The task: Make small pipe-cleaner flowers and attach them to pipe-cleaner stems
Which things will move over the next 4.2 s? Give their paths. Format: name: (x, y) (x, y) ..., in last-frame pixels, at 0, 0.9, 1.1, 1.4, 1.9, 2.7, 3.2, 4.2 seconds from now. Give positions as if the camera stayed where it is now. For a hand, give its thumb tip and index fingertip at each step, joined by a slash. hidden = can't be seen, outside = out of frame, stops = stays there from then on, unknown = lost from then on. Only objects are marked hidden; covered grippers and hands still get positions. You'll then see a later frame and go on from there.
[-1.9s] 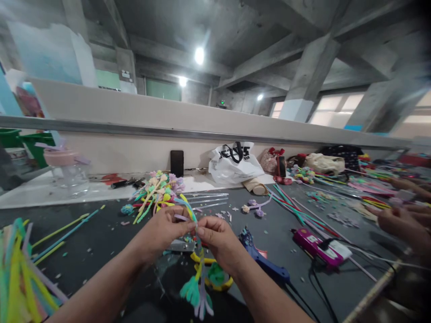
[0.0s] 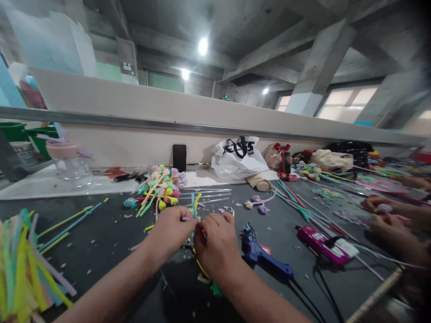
multicolored pipe-cleaner flower bunch: (197, 242) (211, 250) (209, 249) (206, 249) (206, 247) (205, 248) (192, 254) (210, 231)
left hand: (198, 221)/(191, 228) (197, 212)/(199, 208) (200, 214)/(201, 214) (201, 216)/(200, 217) (200, 216)/(197, 219) (203, 215)/(198, 220) (197, 219)/(191, 221) (196, 211)/(194, 204)
right hand: (201, 227)/(199, 236) (206, 221)/(208, 222) (207, 219)/(208, 220) (203, 222)/(204, 223) (203, 221)/(204, 226) (202, 222)/(208, 234) (195, 224)/(196, 227) (212, 211)/(214, 224)

